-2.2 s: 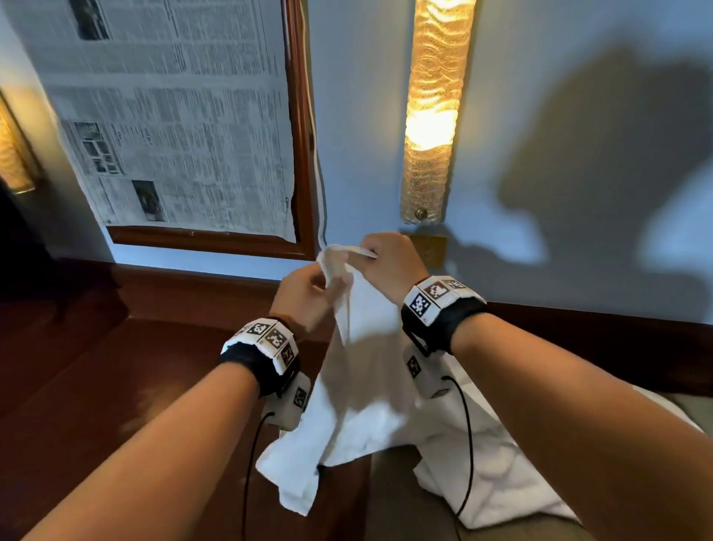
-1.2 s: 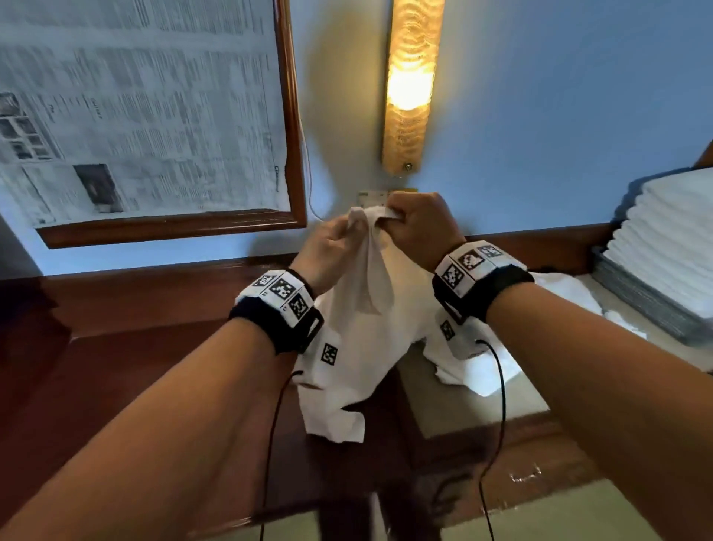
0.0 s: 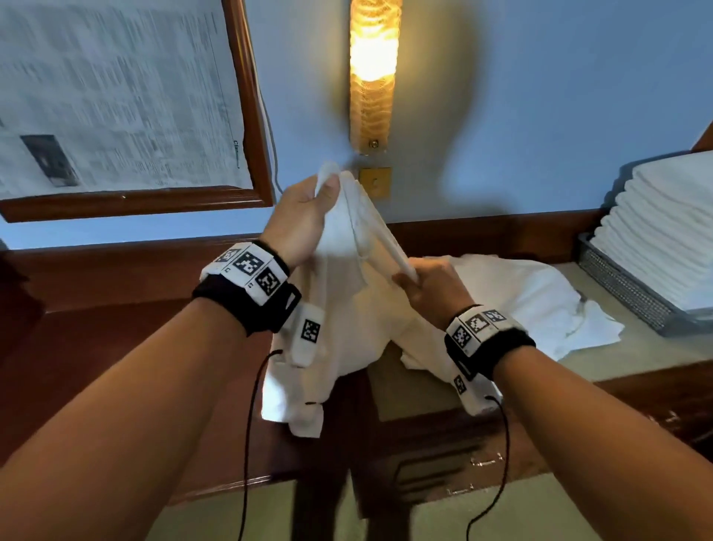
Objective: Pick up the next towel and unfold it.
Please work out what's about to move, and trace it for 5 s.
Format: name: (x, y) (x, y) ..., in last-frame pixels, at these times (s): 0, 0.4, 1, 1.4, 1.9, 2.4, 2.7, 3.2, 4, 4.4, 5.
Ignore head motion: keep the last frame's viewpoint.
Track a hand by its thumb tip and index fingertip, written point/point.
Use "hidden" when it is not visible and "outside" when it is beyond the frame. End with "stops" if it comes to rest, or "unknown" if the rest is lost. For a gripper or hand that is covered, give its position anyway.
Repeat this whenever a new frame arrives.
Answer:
white hotel towel: (356, 312) (334, 316) (200, 474) outside outside (113, 539) outside outside outside outside (159, 477)
left hand: (340, 171)/(345, 203) (309, 191)/(331, 219) (114, 208)/(180, 267) outside/(38, 358) outside (1, 337)/outside outside unknown
right hand: (396, 275)/(399, 277) (417, 232)/(408, 224) (290, 367)/(314, 385) (279, 371)/(264, 376) (217, 405)/(183, 415) (376, 349)/(359, 341) (88, 224)/(109, 233) unknown

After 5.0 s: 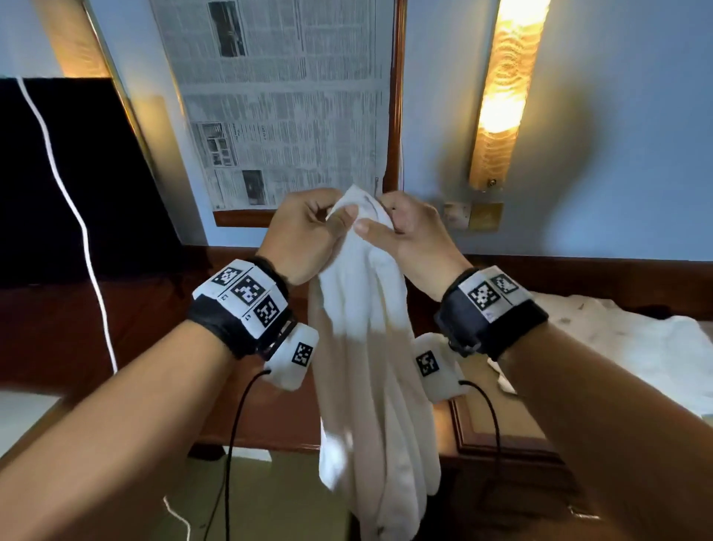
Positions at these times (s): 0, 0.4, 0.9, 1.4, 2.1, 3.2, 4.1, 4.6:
white hotel towel: (370, 363) (347, 375) (323, 407) (270, 388) (276, 390) (344, 412) (300, 450) (285, 400)
left hand: (349, 204)/(346, 231) (287, 201)/(277, 234) (272, 227)/(275, 243) (280, 253)/(280, 267) (225, 228)/(221, 248) (326, 273)/(308, 293) (334, 306)/(330, 314) (256, 444)/(243, 452)
right hand: (355, 222)/(369, 224) (445, 391)/(456, 408) (409, 361)/(405, 363) (291, 274)/(294, 274) (413, 489)/(420, 509) (336, 236)/(360, 253) (328, 342)/(335, 341) (315, 243)/(314, 241)

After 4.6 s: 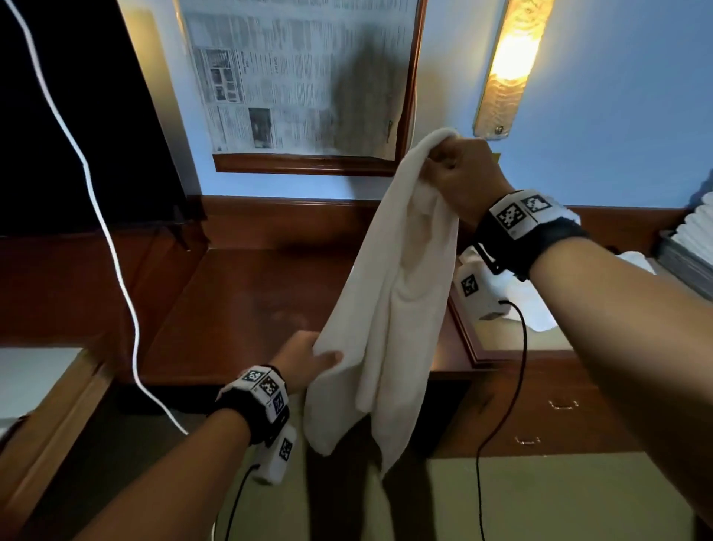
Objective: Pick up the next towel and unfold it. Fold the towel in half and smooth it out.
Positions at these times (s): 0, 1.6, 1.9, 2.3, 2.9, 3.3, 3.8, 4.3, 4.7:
white hotel towel: (384, 307) (329, 318) (335, 282) (336, 313) (331, 301) (330, 305) (330, 298) stops
left hand: (345, 353)/(335, 361) (174, 263)/(180, 256) (214, 213)/(215, 210) (288, 306)/(274, 294) (294, 312)/(282, 296) (296, 305)/(285, 291) (299, 320)/(287, 302) (295, 336)/(283, 319) (253, 338)/(255, 327)
right hand: (421, 158)/(413, 158) (476, 265)/(479, 260) (449, 226)/(449, 221) (394, 300)/(402, 293) (384, 303)/(393, 292) (381, 300)/(390, 288) (383, 319)/(393, 305) (388, 335)/(400, 320) (383, 344)/(392, 329)

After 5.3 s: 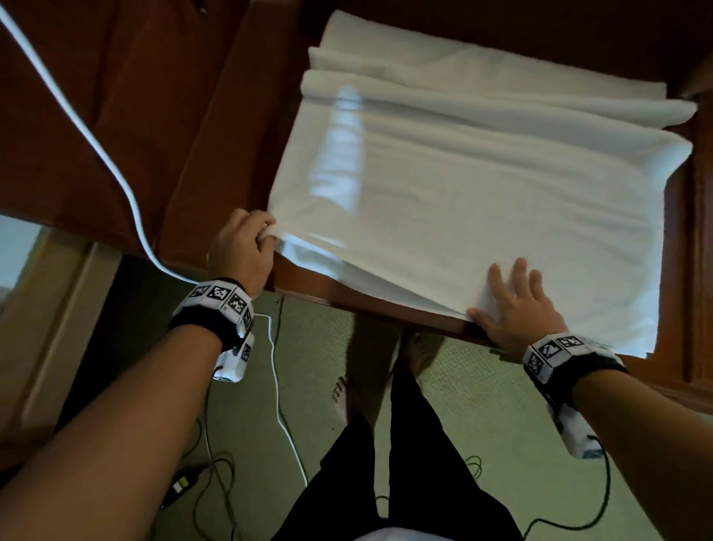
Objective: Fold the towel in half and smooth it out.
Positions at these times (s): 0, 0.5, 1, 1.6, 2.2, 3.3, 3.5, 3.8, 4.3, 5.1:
white hotel towel: (474, 190) (471, 190) (461, 187) (467, 200) (479, 208) (468, 182) (469, 183) (464, 182) (471, 182) (469, 212)
left hand: (266, 234)/(270, 222) (264, 274)/(252, 250) (359, 283)/(340, 235) (309, 320)/(348, 279) (294, 231)/(302, 248) (384, 235)/(372, 199) (414, 250)/(404, 207) (412, 251)/(401, 208) (383, 224)/(375, 190) (392, 195)/(378, 181)
right hand: (472, 308)/(497, 266) (478, 302)/(495, 270) (616, 348)/(616, 346) (599, 379)/(581, 351) (663, 319)/(640, 315) (566, 256)/(588, 234) (459, 250)/(469, 217) (556, 241)/(570, 214) (509, 242)/(526, 209) (559, 247)/(565, 231)

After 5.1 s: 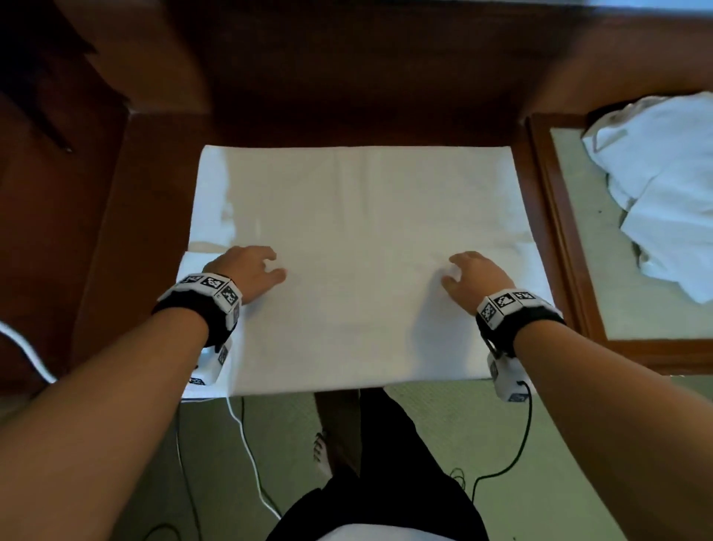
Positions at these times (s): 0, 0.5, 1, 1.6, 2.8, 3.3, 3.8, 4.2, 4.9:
white hotel towel: (362, 265) (360, 259) (364, 244) (356, 277) (357, 285) (360, 285) (364, 290) (365, 292) (349, 283)
left hand: (286, 270)/(275, 257) (283, 175)/(281, 150) (276, 144)/(270, 136) (242, 249)/(231, 246) (265, 368)/(279, 328) (226, 369)/(238, 326) (300, 331)/(287, 294) (298, 318)/(271, 283) (325, 292)/(301, 259)
right hand: (446, 276)/(451, 258) (453, 167)/(452, 147) (458, 146)/(463, 141) (498, 234)/(499, 227) (518, 341)/(494, 304) (474, 341)/(459, 316) (392, 317)/(393, 285) (373, 316)/(377, 284) (534, 280)/(540, 269)

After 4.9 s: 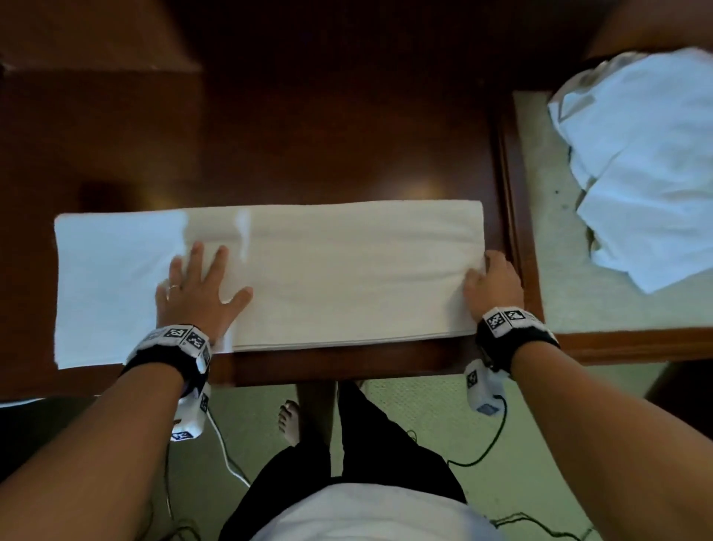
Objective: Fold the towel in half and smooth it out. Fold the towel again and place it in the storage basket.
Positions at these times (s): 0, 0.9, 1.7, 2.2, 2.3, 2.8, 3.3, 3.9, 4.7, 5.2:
white hotel towel: (273, 279) (389, 200) (367, 235) (368, 244) (366, 246) (365, 254) (366, 252) (365, 250) (359, 261) (461, 264)
left hand: (247, 289)/(220, 250) (263, 307)/(260, 291) (266, 295)/(296, 267) (279, 314)/(288, 297) (285, 317)/(290, 304) (307, 354)/(305, 309) (320, 267)/(317, 214) (355, 219)/(342, 164) (321, 291)/(305, 279) (434, 252)/(409, 227)
right hand: (476, 272)/(484, 258) (538, 56)/(557, 37) (379, 336)/(372, 312) (400, 356)/(399, 339) (400, 356)/(402, 340) (385, 363)/(398, 350) (404, 297)/(430, 271) (390, 232)/(414, 199) (384, 301)/(404, 304) (496, 286)/(516, 296)

